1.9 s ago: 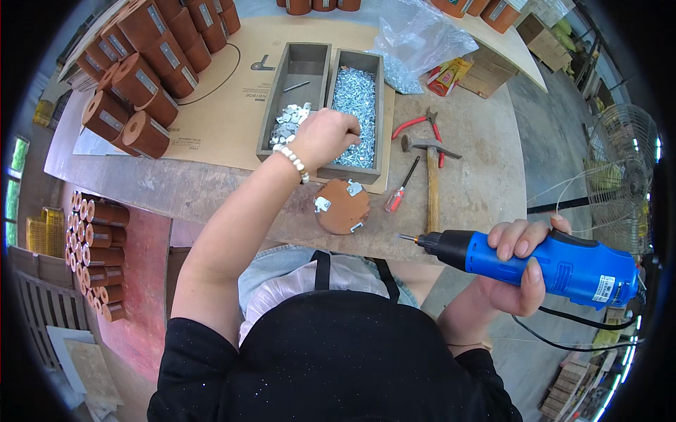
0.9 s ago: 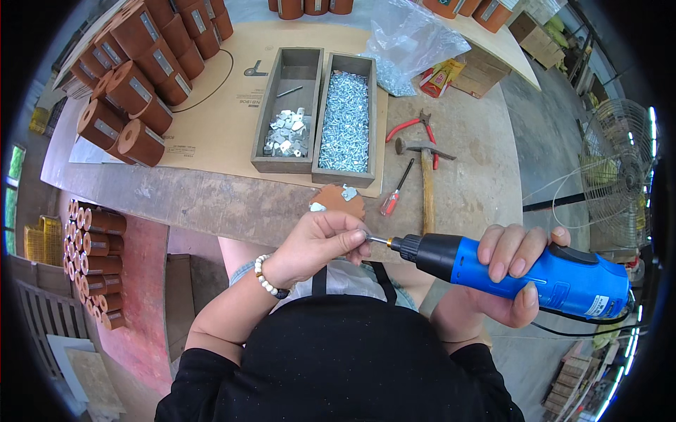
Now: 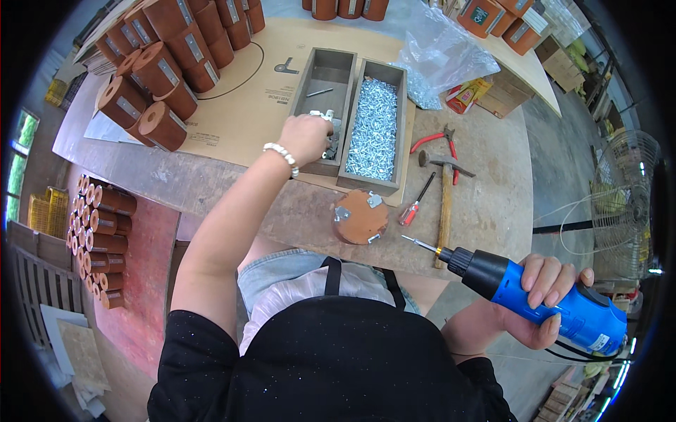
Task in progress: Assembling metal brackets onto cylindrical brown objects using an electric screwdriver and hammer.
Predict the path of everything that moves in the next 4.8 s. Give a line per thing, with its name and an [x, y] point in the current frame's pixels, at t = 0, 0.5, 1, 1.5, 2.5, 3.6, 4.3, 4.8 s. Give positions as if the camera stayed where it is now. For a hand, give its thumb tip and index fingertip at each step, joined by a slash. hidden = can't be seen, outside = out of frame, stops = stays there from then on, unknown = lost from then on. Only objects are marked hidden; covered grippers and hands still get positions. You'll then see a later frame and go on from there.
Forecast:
blue electric screwdriver: [539, 299] [540, 299] [537, 293] [533, 295] [489, 271] [453, 269] [439, 263] [440, 255]
small silver screw: [407, 238] [410, 235] [409, 236] [401, 241] [350, 237] hidden hidden hidden
small metal plate: hidden [328, 126] [340, 174] [353, 235] [353, 240] stops
left hand: [325, 140]/[328, 132] [325, 133]/[328, 127] [365, 245]/[375, 232] [340, 251]/[350, 233] [348, 249]/[348, 232] stops
right hand: [555, 324]/[595, 267] [553, 325]/[595, 267] [550, 317]/[590, 258] [545, 321]/[586, 261] [452, 280]/[508, 207] [390, 271]/[438, 196] [380, 262]/[419, 201] [378, 252]/[417, 196]

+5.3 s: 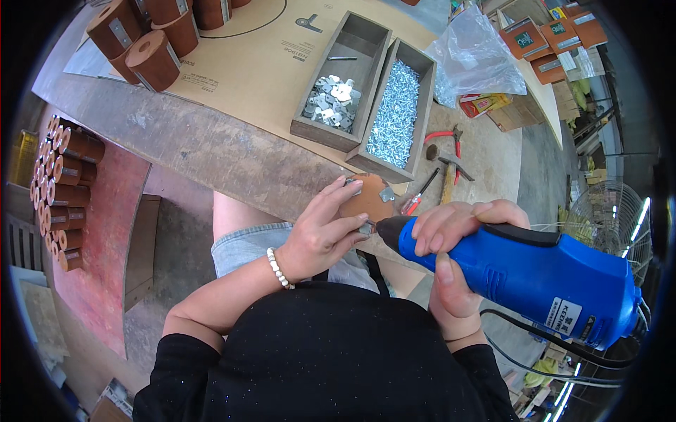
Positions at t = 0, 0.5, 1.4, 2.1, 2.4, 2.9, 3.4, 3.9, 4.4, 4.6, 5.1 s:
blue electric screwdriver: [512, 271] [522, 277] [526, 235] [492, 218] [478, 203] [484, 214] stops
wooden-handled hammer: [449, 185] [449, 185] [449, 185] [449, 185] [449, 185] [449, 185] [449, 185] [449, 185] [441, 197] [448, 198] [422, 224]
brown cylinder with metal brackets: [369, 199] [366, 198] [356, 194] [363, 201] [360, 199] [360, 198] [362, 200] [359, 198] [359, 198] [358, 185] [354, 187]
small metal plate: [365, 228] [364, 227] hidden [358, 218] [356, 219] [357, 218] [358, 219] [356, 217] [356, 217] [345, 197] [344, 197]
left hand: [355, 236]/[365, 216] [354, 233]/[362, 214] [358, 231]/[360, 208] [366, 232]/[350, 174] [364, 231]/[348, 167] [354, 233]/[352, 178] [341, 231]/[347, 187] [356, 222]/[348, 177] [358, 229]/[343, 168] [351, 222]/[350, 153] [362, 217]/[341, 158]
right hand: [436, 257]/[482, 215] [415, 261]/[458, 213] [389, 221]/[438, 167] [490, 206]/[494, 206] [469, 202]/[483, 199] [433, 219]/[449, 206] [378, 215]/[385, 185] [382, 209]/[388, 184] [438, 211]/[454, 207] [440, 212]/[445, 210] [432, 271]/[446, 238]

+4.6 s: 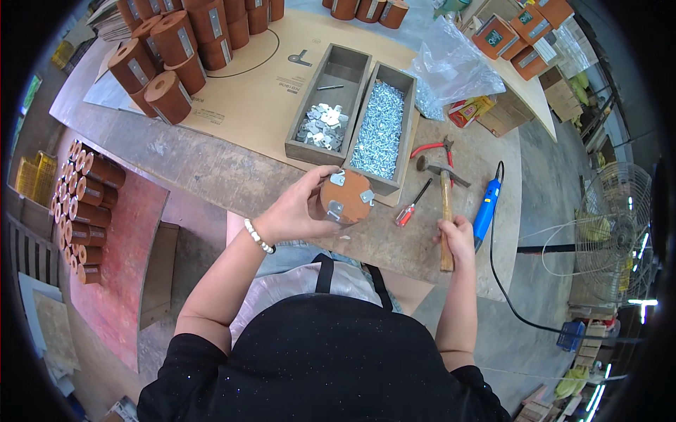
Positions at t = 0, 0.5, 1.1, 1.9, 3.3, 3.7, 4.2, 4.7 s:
wooden-handled hammer: [446, 208] [406, 227] [405, 223] [417, 191] [400, 227] [391, 231] [384, 229] [456, 209]
left hand: [342, 231]/[337, 168] [355, 228]/[330, 175] [355, 227]/[331, 175] [358, 230]/[332, 177] [355, 227]/[330, 175] [355, 227]/[331, 176] [357, 228]/[331, 175] [338, 238]/[334, 206]
right hand: [438, 222]/[444, 219] [423, 272]/[430, 236] [416, 266]/[425, 232] [419, 244]/[435, 206] [407, 274]/[421, 238] [399, 275]/[407, 240] [401, 269]/[409, 234] [446, 216]/[459, 201]

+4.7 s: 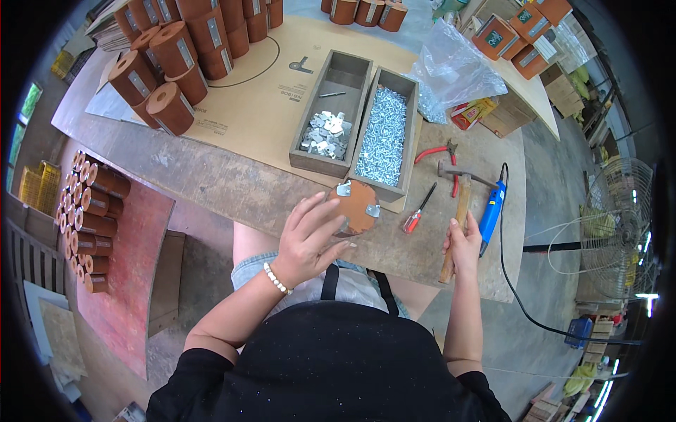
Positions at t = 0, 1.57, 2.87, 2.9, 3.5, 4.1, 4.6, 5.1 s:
brown cylinder with metal brackets: [354, 207] [351, 207] [367, 14] stops
brown cylinder with metal brackets: [170, 110] [170, 110] [170, 110] [170, 110] [170, 110] [196, 118] [364, 232] [379, 221]
left hand: [344, 245]/[340, 214] [345, 245]/[341, 186] [370, 28]/[351, 11] [370, 27]/[351, 10] [232, 34]/[203, 14] [184, 117]/[179, 118] [322, 204]/[344, 220] [354, 253]/[352, 197]
right hand: [452, 220]/[464, 204] [384, 224]/[383, 214] [379, 218]/[379, 215] [378, 218]/[379, 215] [379, 231]/[381, 227] [382, 237]/[383, 229] [349, 265]/[376, 197] [359, 253]/[376, 194]

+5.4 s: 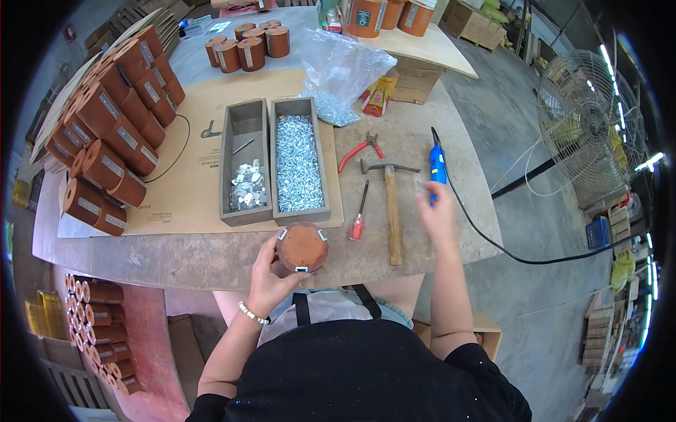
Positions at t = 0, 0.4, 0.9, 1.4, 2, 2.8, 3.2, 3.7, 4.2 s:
blue electric screwdriver: [437, 172] [442, 188] [491, 197] [509, 230] [481, 228] [478, 254] [481, 261] [470, 262] [481, 259]
small silver screw: hidden hidden hidden hidden [325, 234] [331, 261] [333, 272] [329, 273] [326, 267]
left hand: [306, 276]/[281, 235] [314, 275]/[286, 237] [290, 191]/[290, 178] [302, 197]/[300, 193] [314, 236]/[316, 231] [317, 263]/[325, 262] [324, 276]/[329, 273] [327, 277]/[323, 273] [253, 189]/[250, 175]
right hand: [410, 199]/[420, 186] [434, 195]/[447, 187] [488, 199]/[489, 158] [490, 240]/[513, 176] [497, 224]/[511, 165] [482, 267]/[511, 183] [466, 278]/[499, 198] [460, 279]/[494, 201] [498, 269]/[522, 198]

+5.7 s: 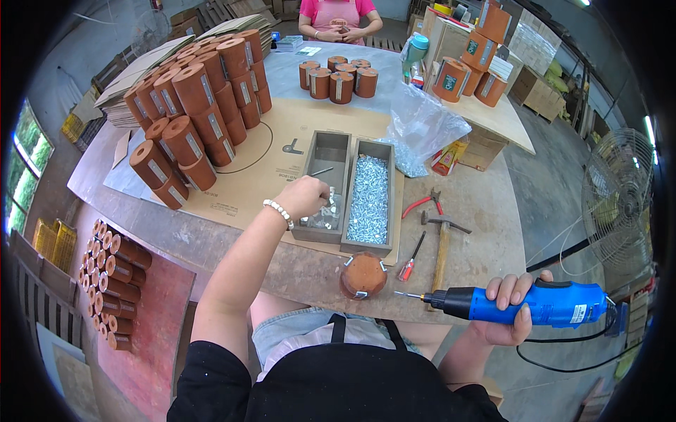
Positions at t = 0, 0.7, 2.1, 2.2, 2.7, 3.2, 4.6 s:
blue electric screwdriver: [523, 304] [525, 305] [513, 308] [512, 308] [494, 301] [467, 291] [446, 286]
small silver screw: [399, 293] [401, 292] [397, 295] [396, 295] [377, 288] [360, 281] hidden
small metal plate: hidden [328, 207] [362, 292] stops
left hand: [320, 201]/[323, 200] [336, 209]/[337, 204] [355, 299]/[360, 285] stops
right hand: [525, 311]/[549, 266] [526, 311]/[550, 267] [523, 317]/[549, 265] [523, 317]/[549, 265] [498, 309]/[530, 254] [435, 295]/[482, 240] [391, 296]/[428, 245]

